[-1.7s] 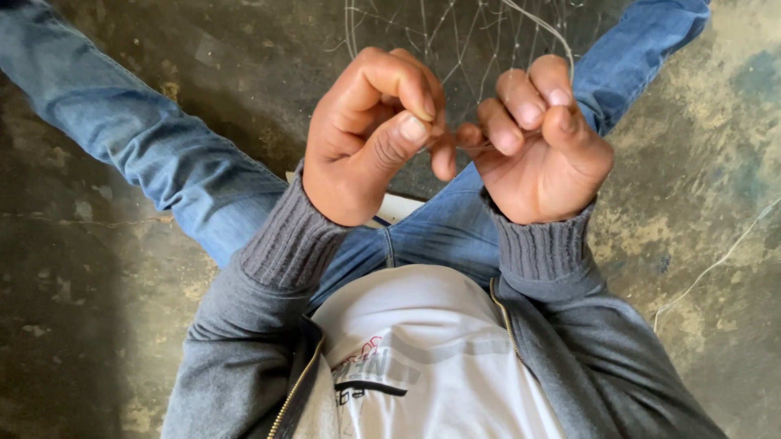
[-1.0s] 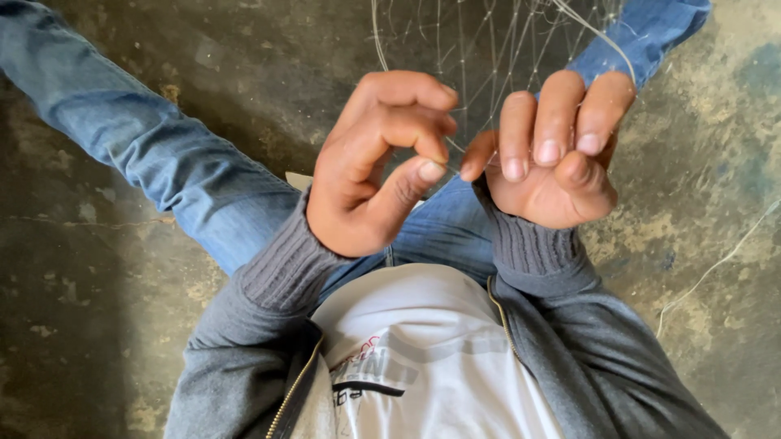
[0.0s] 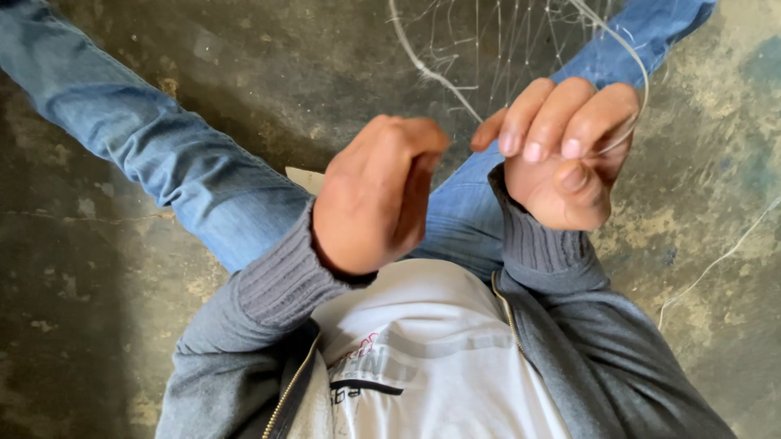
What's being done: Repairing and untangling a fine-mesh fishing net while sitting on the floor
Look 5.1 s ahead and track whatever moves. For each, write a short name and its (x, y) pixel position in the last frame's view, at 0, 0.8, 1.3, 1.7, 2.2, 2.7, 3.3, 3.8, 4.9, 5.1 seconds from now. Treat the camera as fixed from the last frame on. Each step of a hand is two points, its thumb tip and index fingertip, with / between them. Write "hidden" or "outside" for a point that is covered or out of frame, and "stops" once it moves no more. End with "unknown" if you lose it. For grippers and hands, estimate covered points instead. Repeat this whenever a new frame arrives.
left hand: (418, 151)/(438, 153) (461, 187)/(489, 199) (450, 173)/(478, 192) (455, 188)/(494, 185) (479, 168)/(503, 151) (520, 242)/(536, 239) (523, 243)/(540, 235) (528, 243)/(548, 235) (473, 97)/(477, 113) (475, 93)/(471, 111)
right hand: (566, 169)/(576, 150) (583, 169)/(574, 155) (582, 167)/(569, 153) (518, 146)/(573, 140) (534, 131)/(567, 132) (511, 149)/(565, 140) (517, 150)/(566, 137) (514, 173)/(572, 145) (516, 118)/(551, 126) (517, 116)/(548, 127)

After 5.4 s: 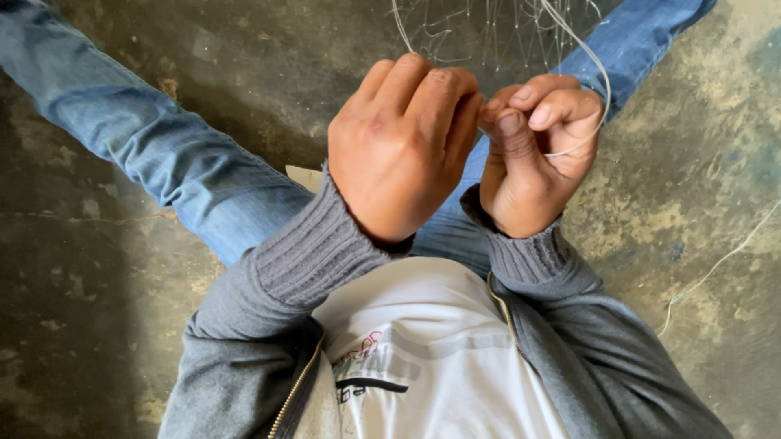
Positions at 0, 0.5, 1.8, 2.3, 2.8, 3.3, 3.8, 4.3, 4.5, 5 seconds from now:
fine-mesh fishing net with white cord: (500, 44) (507, 41) (503, 18) (505, 21) (509, 33) (515, 40) (510, 52) (510, 51) (509, 51) (499, 49)
left hand: (468, 80)/(464, 100) (484, 103)/(489, 111) (472, 114)/(475, 122) (475, 123)/(473, 127) (477, 127)/(479, 127) (473, 148)/(474, 115) (469, 185)/(478, 178) (476, 168)/(505, 142) (475, 163)/(499, 137) (462, 160)/(468, 144)
right hand: (506, 114)/(540, 124) (515, 124)/(546, 138) (486, 128)/(541, 144) (497, 127)/(548, 157) (504, 133)/(558, 160) (511, 147)/(563, 168) (506, 162)/(560, 191) (508, 172)/(559, 191) (508, 170)/(559, 181) (497, 170)/(558, 164)

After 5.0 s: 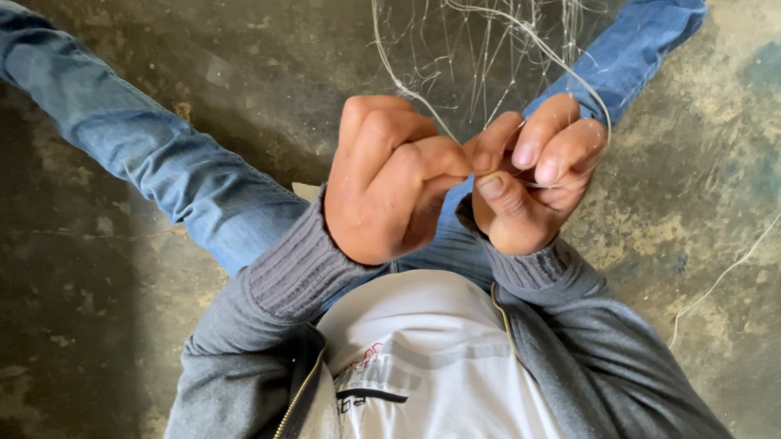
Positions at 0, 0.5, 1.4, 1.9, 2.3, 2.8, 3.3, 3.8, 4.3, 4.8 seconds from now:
fine-mesh fishing net with white cord: (488, 71) (484, 77) (488, 69) (489, 56) (503, 58) (514, 70) (567, 38) (593, 59) (580, 49) (546, 55)
left hand: (455, 170)/(462, 156) (413, 169)/(426, 164) (414, 221)/(431, 219) (432, 197)/(441, 205) (470, 163)/(428, 181) (477, 159)/(479, 143) (178, 220)/(179, 207) (211, 230)/(187, 217) (221, 222)/(201, 210) (228, 252)/(216, 244)
right hand: (491, 180)/(548, 174) (502, 173)/(553, 165) (507, 179)/(558, 174) (523, 191)/(573, 178) (564, 226)/(569, 188) (634, 243)/(572, 198) (755, 174)/(692, 121) outside/(771, 111) (778, 135)/(716, 101) (722, 115)/(664, 89)

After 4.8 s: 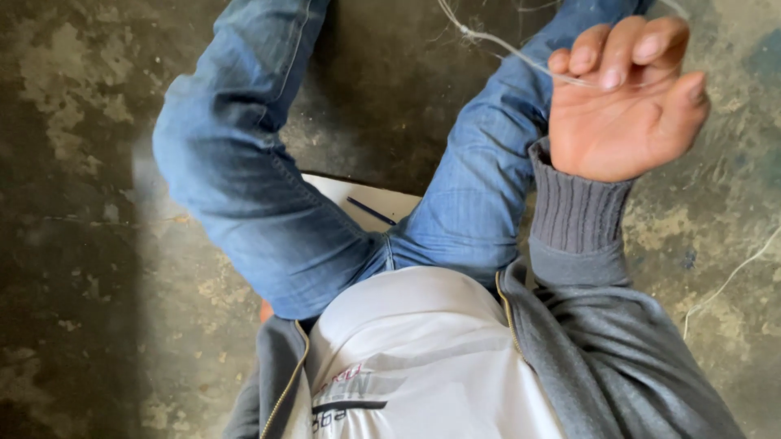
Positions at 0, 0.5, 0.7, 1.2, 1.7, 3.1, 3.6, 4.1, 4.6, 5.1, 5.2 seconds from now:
fine-mesh fishing net with white cord: (525, 27) (562, 50) (577, 60) (543, 41) outside outside outside outside outside outside outside
metal nail clipper: hidden hidden hidden hidden hidden (259, 131) (416, 203) (361, 166) (424, 131) (414, 127) (415, 127)
left hand: (231, 244)/(220, 237) (306, 245)/(253, 207) (309, 335)/(312, 286) (323, 238)/(332, 224) (424, 148)/(436, 124) (234, 140)/(287, 119) (419, 194)/(421, 169) (384, 176)/(379, 162) (427, 140)/(420, 99) (418, 138)/(412, 105) (419, 137)/(412, 107)

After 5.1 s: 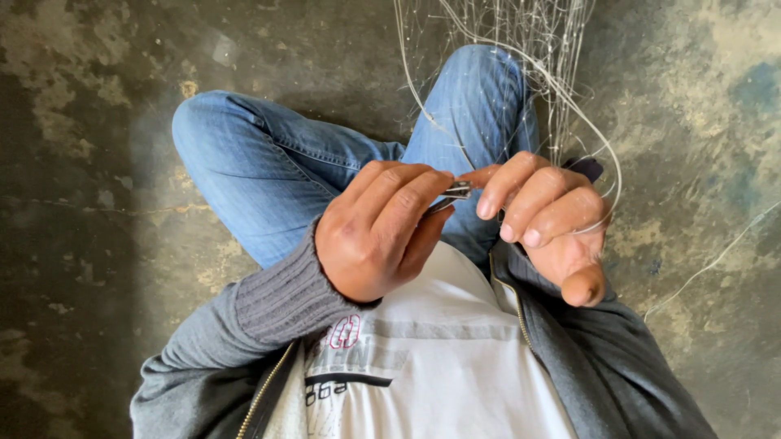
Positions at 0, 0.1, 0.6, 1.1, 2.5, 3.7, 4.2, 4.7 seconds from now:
fine-mesh fishing net with white cord: (512, 79) (512, 79) (516, 79) (506, 74) (533, 96) (518, 96) stops
metal nail clipper: (447, 196) (448, 196) (453, 192) (452, 211) (449, 253) stops
left hand: (450, 206)/(447, 178) (450, 205)/(447, 178) (449, 200)/(448, 177) (444, 203)/(447, 186) (450, 247)/(461, 219) (452, 247)/(456, 230) stops
right hand: (580, 292)/(533, 244) (580, 292)/(534, 244) (582, 292)/(534, 244) (582, 299)/(530, 250) (685, 258)/(603, 233) (668, 253)/(590, 232) stops

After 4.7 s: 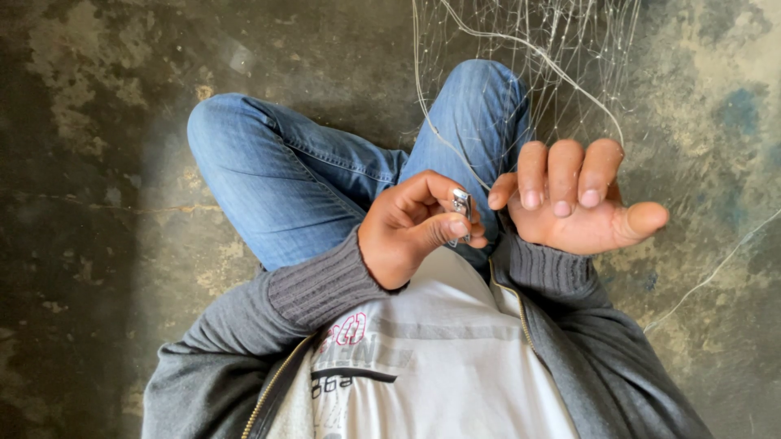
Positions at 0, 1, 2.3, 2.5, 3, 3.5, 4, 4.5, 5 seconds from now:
fine-mesh fishing net with white cord: (525, 79) (528, 79) (521, 84) (524, 82) (524, 83) (539, 118) (515, 115) (508, 106) (505, 85)
metal nail clipper: (461, 213) (466, 204) (454, 205) (439, 212) (328, 230) (321, 293) stops
left hand: (466, 227)/(461, 211) (469, 212)/(462, 190) (463, 206)/(456, 193) (449, 210)/(443, 198) (323, 241)/(310, 234) (150, 133)/(141, 121) (199, 121)/(186, 106) (205, 170)/(193, 156) (185, 149)/(174, 137)
right hand: (660, 216)/(588, 203) (669, 211)/(597, 199) (637, 241)/(568, 210) (644, 232)/(574, 204) (636, 212)/(571, 193) (672, 254)/(602, 218) (680, 252)/(605, 220) (666, 240)/(595, 213) (657, 205)/(595, 188)

